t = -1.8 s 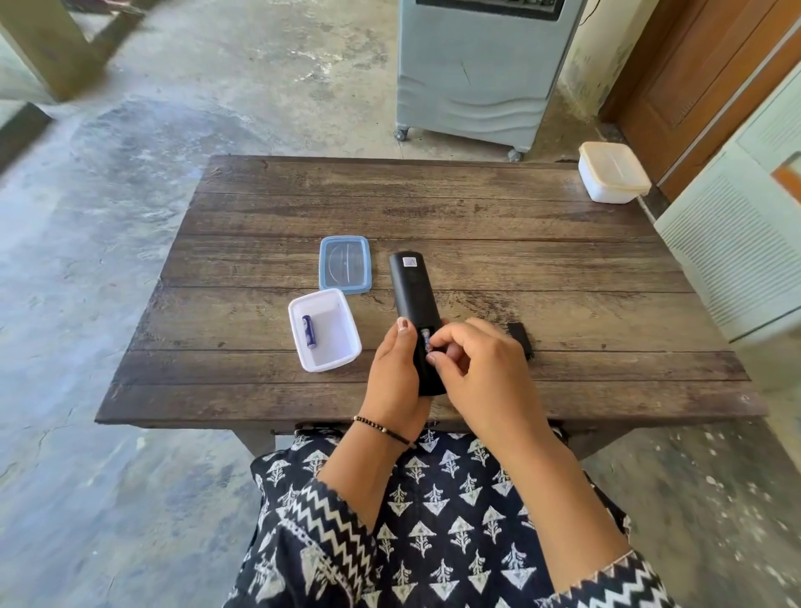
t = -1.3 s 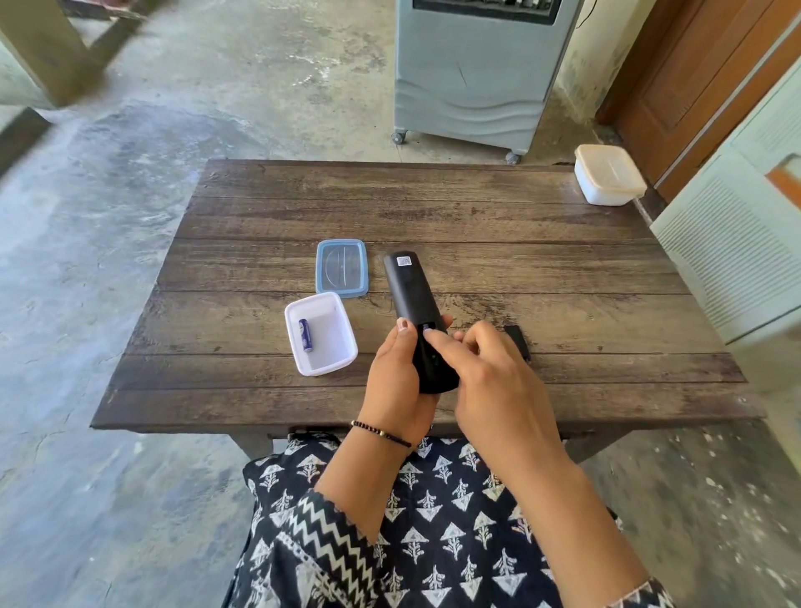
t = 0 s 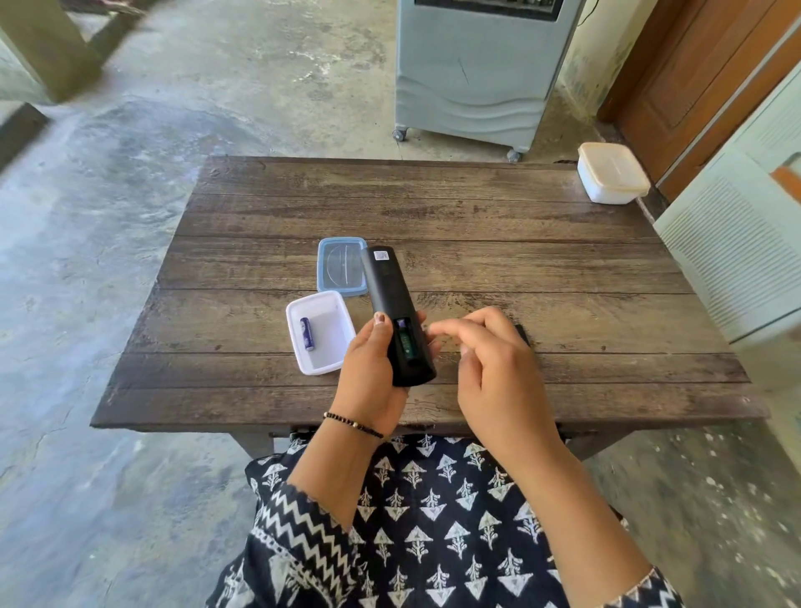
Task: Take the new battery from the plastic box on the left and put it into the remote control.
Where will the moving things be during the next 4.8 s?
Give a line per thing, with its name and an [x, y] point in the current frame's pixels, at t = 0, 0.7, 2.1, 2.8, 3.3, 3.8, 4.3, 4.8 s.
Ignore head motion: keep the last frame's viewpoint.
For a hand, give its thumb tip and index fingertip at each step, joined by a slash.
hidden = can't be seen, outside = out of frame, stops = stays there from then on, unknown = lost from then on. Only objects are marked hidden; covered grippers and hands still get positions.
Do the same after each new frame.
black remote control: [398, 315] [281, 306] [361, 326] [421, 342] [417, 343] stops
blue and white battery: [307, 332] hidden [427, 342] [470, 354] [457, 369] [434, 381] [429, 370] [429, 369]
blue and white battery: [405, 337] [299, 333] [376, 357] [427, 360] [424, 364] hidden hidden hidden
left hand: [385, 314]/[416, 309] [277, 309]/[312, 301] [361, 328]/[380, 312] [436, 363]/[442, 328] [412, 329]/[447, 337] [406, 321]/[444, 335] [409, 336]/[432, 326] [411, 341]/[432, 334]
right hand: [468, 343]/[431, 321] [352, 328]/[346, 317] [420, 365]/[424, 322] [460, 371]/[466, 330] [449, 395]/[448, 349] [428, 395]/[419, 346] [439, 386]/[427, 366] [439, 380]/[437, 382]

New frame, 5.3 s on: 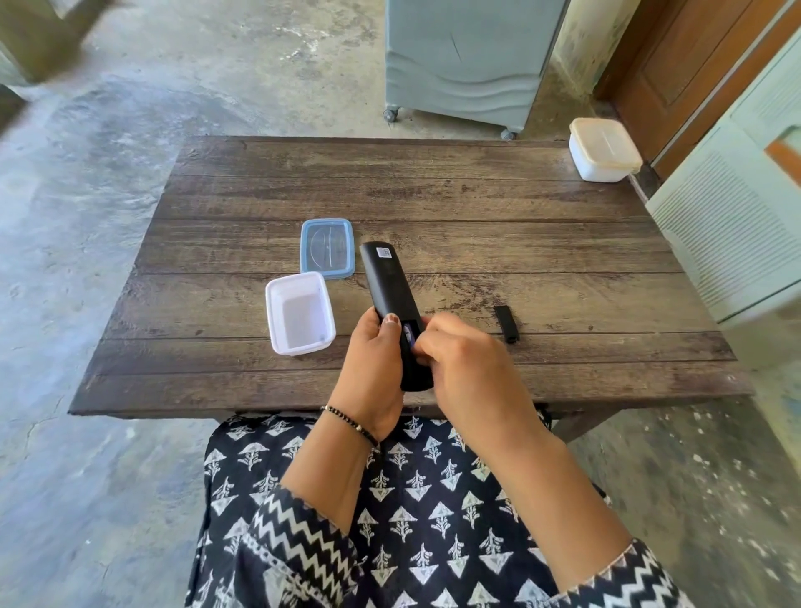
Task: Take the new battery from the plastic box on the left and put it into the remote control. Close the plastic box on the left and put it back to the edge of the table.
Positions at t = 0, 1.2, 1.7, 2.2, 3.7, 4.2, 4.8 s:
black remote control: [397, 313] [407, 319] [404, 313] [408, 313] [432, 315] stops
blue and white battery: [411, 337] [421, 350] hidden hidden hidden hidden hidden
black battery cover: [506, 323] [457, 337] [423, 344] [426, 349] hidden hidden hidden
left hand: [398, 313]/[419, 304] [404, 325]/[425, 308] [405, 320]/[426, 302] [409, 321]/[428, 304] [422, 343]/[424, 310] [344, 309]/[343, 285] [281, 322]/[267, 300]
right hand: [433, 349]/[421, 359] [451, 343]/[447, 326] [422, 360]/[418, 327] [423, 364]/[419, 340] [446, 363]/[440, 345] [420, 322]/[419, 305] [327, 283]/[322, 216]

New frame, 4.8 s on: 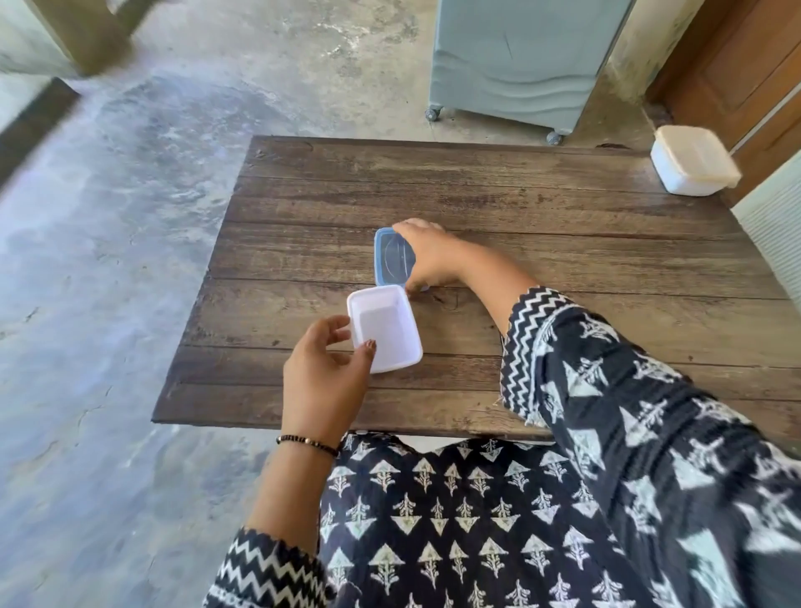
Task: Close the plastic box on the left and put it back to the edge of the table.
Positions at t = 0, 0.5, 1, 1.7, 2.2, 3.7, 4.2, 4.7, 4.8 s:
small white plastic box: [384, 328] [394, 330] [396, 329] [394, 326] [397, 327] [202, 387] stops
blue-rimmed plastic lid: [399, 257] [418, 328] [401, 327] [394, 323] [397, 324] [202, 382] [195, 381] stops
left hand: [368, 339]/[351, 313] [366, 358]/[366, 313] [379, 333]/[368, 308] [375, 338]/[369, 315] [376, 342]/[356, 312] [143, 401]/[148, 399] [141, 395]/[126, 385] [510, 377]/[486, 350] [518, 377]/[496, 357]
right hand: [401, 294]/[395, 223] [421, 383]/[402, 277] [412, 376]/[383, 274] [407, 371]/[380, 275] [405, 373]/[389, 275] [254, 371]/[251, 351] [292, 365]/[276, 345] [552, 376]/[547, 345] [543, 380]/[540, 350]

